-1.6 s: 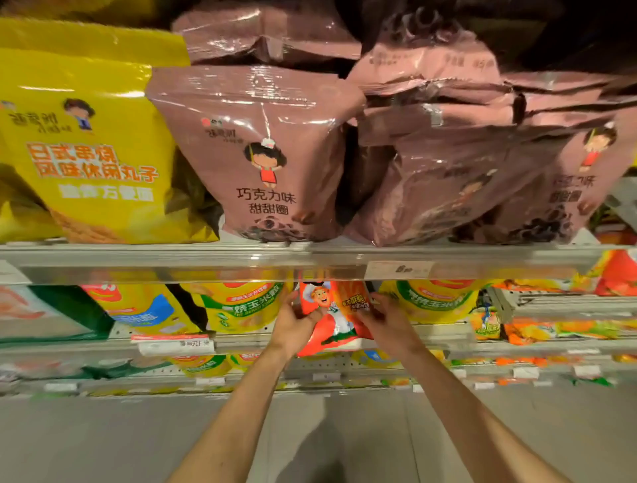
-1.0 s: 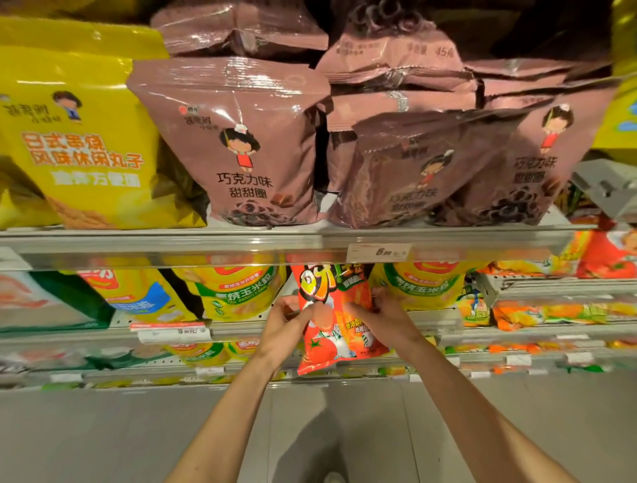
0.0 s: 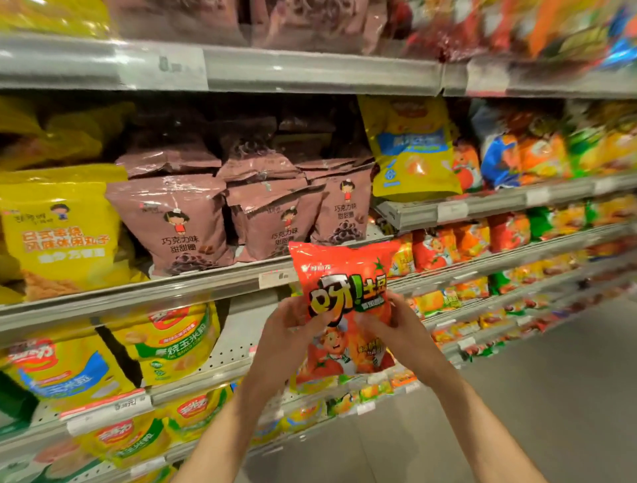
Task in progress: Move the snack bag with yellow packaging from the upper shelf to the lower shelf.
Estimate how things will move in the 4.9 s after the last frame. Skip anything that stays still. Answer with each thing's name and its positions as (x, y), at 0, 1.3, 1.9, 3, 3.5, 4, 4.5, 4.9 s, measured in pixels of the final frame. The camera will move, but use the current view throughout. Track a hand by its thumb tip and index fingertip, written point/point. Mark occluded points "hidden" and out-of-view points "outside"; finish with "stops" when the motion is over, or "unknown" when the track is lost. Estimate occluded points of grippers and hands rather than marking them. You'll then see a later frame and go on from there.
red tomato potato snack bag: (344, 311) (484, 194) (479, 193) (421, 162) (400, 158) (399, 157) (403, 148) (403, 148)
yellow corn pouch with blue band: (411, 147) (430, 148) (438, 145) (408, 158) (393, 161) (410, 163) (427, 188) (419, 216)
left hand: (334, 316)/(326, 306) (440, 155)/(384, 158) (456, 142)/(393, 153) (407, 160)/(370, 156) (397, 168)/(347, 166) (412, 173)/(361, 168) (434, 195)/(381, 195) (412, 246)/(390, 229)
right hand: (354, 314)/(360, 294) (536, 170)/(518, 174) (528, 167)/(516, 168) (470, 129)/(459, 143) (437, 156)/(451, 132) (442, 156)/(445, 138) (438, 193)/(424, 184) (430, 249)/(420, 231)

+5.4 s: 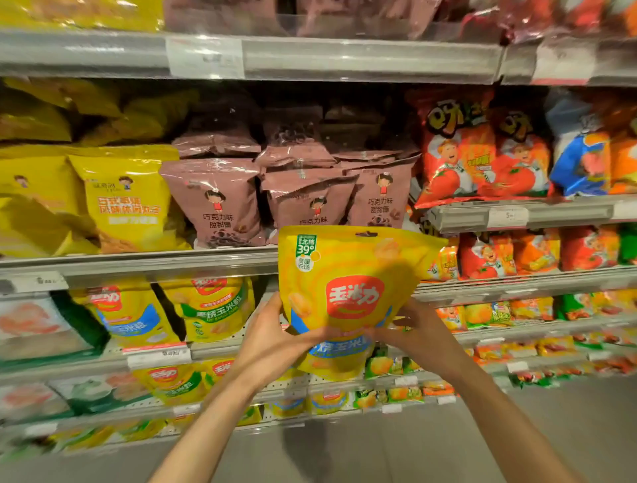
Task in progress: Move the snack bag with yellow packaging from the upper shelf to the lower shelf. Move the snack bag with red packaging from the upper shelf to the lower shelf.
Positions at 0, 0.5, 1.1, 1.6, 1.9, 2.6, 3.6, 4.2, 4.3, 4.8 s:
yellow corn pouch with blue band: (348, 302) (292, 311) (290, 302) (288, 306) (288, 298) (287, 297) (290, 297) stops
left hand: (339, 333)/(312, 301) (279, 326)/(253, 306) (279, 305)/(258, 295) (279, 295)/(270, 296) (280, 288)/(266, 290) (274, 292)/(260, 287) (270, 296)/(250, 288) (212, 328)/(208, 322) (198, 333)/(195, 327) (68, 338)/(70, 328)
right hand: (365, 331)/(369, 306) (302, 326)/(315, 311) (298, 309)/(308, 296) (301, 303)/(309, 294) (298, 293)/(308, 287) (306, 296)/(314, 287) (316, 299)/(319, 295) (314, 315)/(312, 317) (303, 318)/(301, 319) (198, 317)/(192, 317)

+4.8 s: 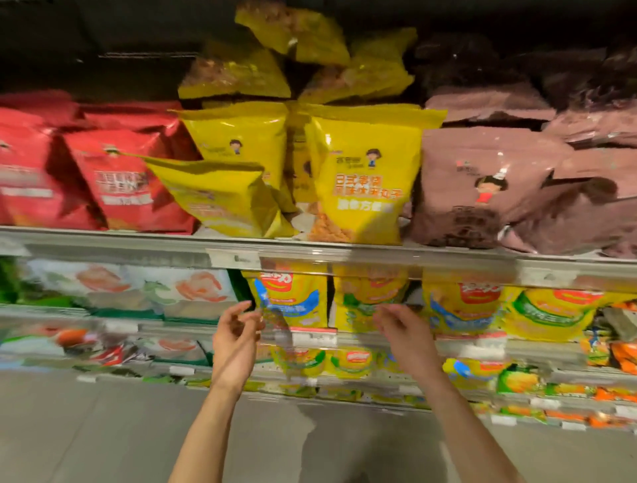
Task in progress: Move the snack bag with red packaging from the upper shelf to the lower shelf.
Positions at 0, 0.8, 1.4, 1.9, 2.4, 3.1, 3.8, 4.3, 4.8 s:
yellow corn pouch with blue band: (287, 297) (281, 297) (285, 312) (279, 333) (316, 351) (481, 345) (466, 337) (472, 337) (504, 336)
left hand: (252, 318)/(252, 307) (228, 293)/(228, 284) (250, 280)/(244, 282) (252, 323)/(247, 321) (292, 340)/(288, 330) (522, 363)/(483, 334) (496, 352)/(470, 323) (506, 353)/(476, 322) (537, 353)/(519, 338)
right hand: (377, 315)/(374, 315) (310, 279)/(309, 293) (323, 275)/(318, 290) (316, 316)/(308, 319) (344, 338)/(344, 344) (526, 323)/(527, 327) (519, 317)/(518, 292) (528, 314)/(521, 300) (600, 303)/(615, 293)

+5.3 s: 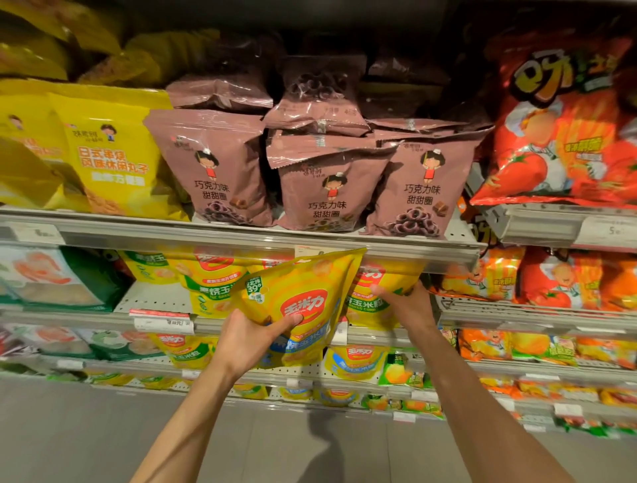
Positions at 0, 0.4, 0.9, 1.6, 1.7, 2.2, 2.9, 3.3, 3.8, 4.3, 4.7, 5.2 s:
yellow corn pouch with blue band: (301, 309) (299, 308) (306, 310) (296, 308) (296, 308) (318, 318) (374, 298) (388, 293) (384, 294) (378, 294) (377, 294) (373, 287)
yellow corn pouch with green band: (378, 292) (384, 296) (388, 304) (395, 317) (407, 338) (425, 371) (474, 384) (453, 361) (450, 360) (443, 358) (439, 354) (438, 350)
left hand: (301, 316)/(290, 300) (297, 314)/(287, 302) (304, 317)/(294, 303) (290, 312)/(283, 308) (291, 313)/(281, 297) (314, 326)/(308, 309) (378, 305)/(362, 310) (398, 302)/(394, 291) (397, 297)/(394, 296) (386, 297)/(385, 286) (389, 292)/(377, 309) (389, 283)/(359, 306)
right hand: (371, 286)/(393, 277) (383, 285)/(403, 275) (382, 291)/(394, 277) (397, 297)/(405, 286) (410, 306)/(417, 297) (427, 363)/(434, 344) (499, 393)/(500, 367) (476, 369)/(475, 345) (472, 364)/(473, 343) (465, 362)/(467, 342) (457, 355)/(462, 338) (454, 350)/(459, 339)

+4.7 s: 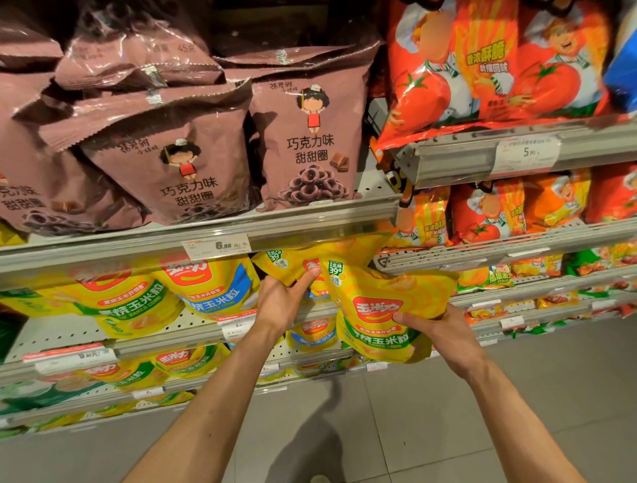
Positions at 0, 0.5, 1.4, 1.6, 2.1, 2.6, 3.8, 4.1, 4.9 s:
yellow corn pouch with green band: (386, 314) (384, 310) (357, 326) (312, 334) (146, 350) outside outside outside outside
left hand: (317, 267)/(311, 286) (315, 257)/(289, 289) (276, 320)/(260, 298) (275, 341)/(250, 308) (97, 370)/(76, 333) outside outside outside outside
right hand: (397, 316)/(401, 295) (391, 314)/(399, 297) (370, 330)/(371, 304) (329, 339)/(328, 309) (170, 350)/(174, 334) outside outside outside outside

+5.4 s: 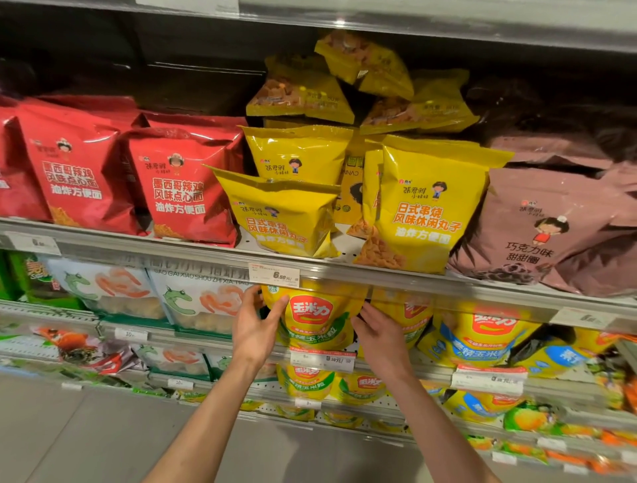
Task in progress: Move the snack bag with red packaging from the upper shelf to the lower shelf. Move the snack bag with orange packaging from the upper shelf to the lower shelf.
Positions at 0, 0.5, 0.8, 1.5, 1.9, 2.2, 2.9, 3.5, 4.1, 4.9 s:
yellow corn pouch with green band: (406, 317) (406, 317) (400, 324) (392, 319) (392, 324) (392, 324) (392, 324) (392, 324) (392, 324) hidden
left hand: (285, 295)/(264, 285) (286, 293)/(263, 283) (293, 301)/(267, 291) (292, 310)/(268, 289) (279, 324)/(273, 311) (290, 327)/(286, 314) (428, 327)/(430, 317) (625, 327)/(631, 316) outside outside
right hand: (354, 320)/(353, 312) (363, 329)/(361, 332) (379, 332)/(422, 318) (377, 321)/(422, 309) (392, 335)/(391, 342) (419, 352)/(411, 350) (561, 330)/(554, 333) outside outside outside

